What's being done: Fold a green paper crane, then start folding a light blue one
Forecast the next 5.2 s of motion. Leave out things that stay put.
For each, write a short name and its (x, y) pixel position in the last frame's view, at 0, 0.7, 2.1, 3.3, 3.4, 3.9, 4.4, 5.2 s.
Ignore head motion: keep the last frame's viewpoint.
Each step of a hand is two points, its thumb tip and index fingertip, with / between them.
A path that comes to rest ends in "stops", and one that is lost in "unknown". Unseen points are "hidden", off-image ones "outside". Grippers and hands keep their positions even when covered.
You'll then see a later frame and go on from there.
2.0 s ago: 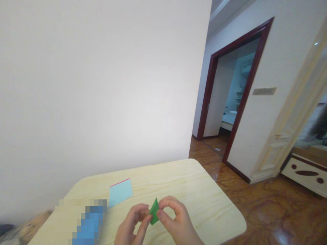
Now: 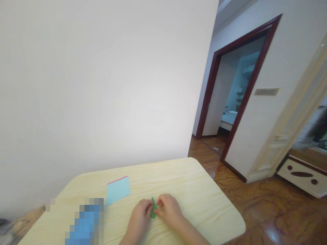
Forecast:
left hand: (152, 206)/(155, 208) (152, 212)/(158, 204) (150, 211)/(151, 204) (152, 211)/(152, 212) (152, 211)/(152, 213) (151, 220)/(158, 214) (152, 218)/(158, 214) (152, 207)/(154, 208)
right hand: (156, 211)/(157, 205) (157, 235)/(152, 218) (160, 230)/(154, 220) (159, 211)/(159, 209) (159, 211)/(159, 210) (162, 216)/(159, 217) (160, 215)/(155, 215) (160, 205)/(158, 204)

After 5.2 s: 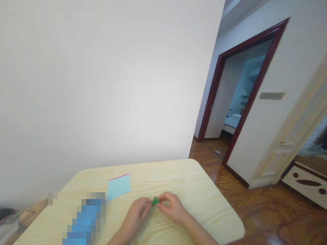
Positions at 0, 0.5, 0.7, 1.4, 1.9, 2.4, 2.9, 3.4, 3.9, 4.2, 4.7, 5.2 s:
green origami paper: (155, 201) (155, 209) (154, 210) (153, 209) (153, 209) (153, 209) (154, 207) (154, 209) (154, 208) (153, 209) (154, 208) (148, 211)
left hand: (151, 205)/(153, 206) (151, 205)/(153, 204) (152, 208)/(154, 210) (152, 212)/(154, 210) (153, 214)/(153, 208) (152, 213)/(155, 206) (151, 204)/(151, 208) (151, 206)/(156, 200) (147, 215)/(157, 200) (142, 215)/(158, 200) (142, 214)/(157, 200) (142, 229)/(146, 210)
right hand: (159, 204)/(157, 202) (159, 205)/(157, 201) (158, 207)/(156, 205) (157, 208)/(156, 208) (157, 205)/(157, 206) (159, 209)/(154, 207) (158, 203)/(158, 204) (158, 204)/(158, 202) (154, 207)/(159, 201) (158, 218)/(149, 214) (163, 241)/(151, 222) (166, 220)/(154, 218)

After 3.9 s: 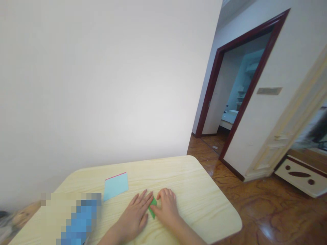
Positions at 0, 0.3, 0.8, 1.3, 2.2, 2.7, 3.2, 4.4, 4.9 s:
green origami paper: (153, 206) (152, 207) (153, 206) (147, 210) (147, 208) (149, 206) stops
left hand: (146, 213)/(156, 197) (141, 213)/(156, 198) (141, 213)/(155, 198) (141, 227)/(145, 208) (138, 214)/(144, 205) (143, 210)/(146, 212) (144, 208)/(147, 209) (144, 205)/(146, 203) (139, 217)/(148, 207)
right hand: (153, 204)/(158, 199) (157, 216)/(147, 213) (162, 238)/(150, 220) (165, 218)/(153, 216) (154, 217)/(146, 208) (151, 210)/(149, 209) (154, 204)/(151, 206) (156, 201)/(155, 198) (153, 211)/(149, 205)

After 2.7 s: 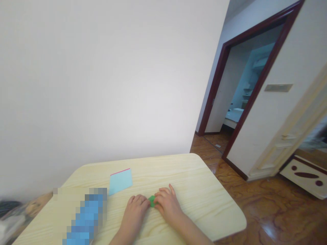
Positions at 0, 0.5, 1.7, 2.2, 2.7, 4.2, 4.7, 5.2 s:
left hand: (147, 206)/(150, 207) (147, 203)/(151, 205) (148, 201)/(150, 199) (143, 212)/(151, 202) (150, 206)/(154, 205) (149, 204)/(155, 202) stops
right hand: (155, 206)/(153, 205) (157, 200)/(154, 201) (159, 197)/(158, 194) (157, 207)/(153, 201) (157, 205)/(154, 204) (154, 199)/(155, 200) (154, 199)/(156, 198) (157, 197)/(159, 191)

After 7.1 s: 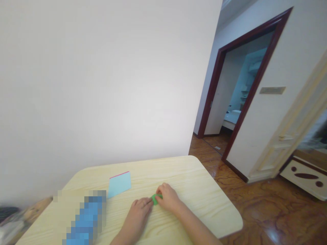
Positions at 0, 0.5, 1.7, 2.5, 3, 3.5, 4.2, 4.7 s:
left hand: (151, 209)/(157, 205) (153, 202)/(154, 205) (151, 199)/(152, 201) (150, 200)/(149, 196) (150, 199)/(153, 197) (149, 206)/(154, 203) (146, 204)/(152, 201) (148, 201)/(149, 204)
right hand: (158, 196)/(157, 194) (159, 203)/(158, 201) (158, 198)/(158, 198) (157, 201)/(158, 194) (160, 200)/(157, 193) (159, 214)/(155, 212) (154, 203)/(153, 202) (155, 198)/(154, 201)

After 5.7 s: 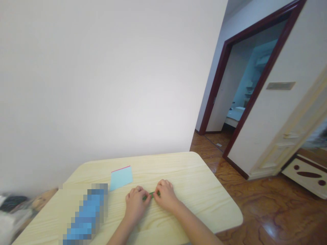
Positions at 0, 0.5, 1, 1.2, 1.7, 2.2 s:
left hand: (150, 195)/(149, 198) (148, 199)/(154, 195) (151, 211)/(155, 194) (148, 213)/(152, 196) (153, 215)/(154, 199) (155, 211)/(156, 199)
right hand: (155, 193)/(155, 194) (156, 193)/(158, 189) (158, 189)/(158, 187) (158, 189)/(158, 187) (158, 189)/(159, 187) (170, 185)/(170, 183)

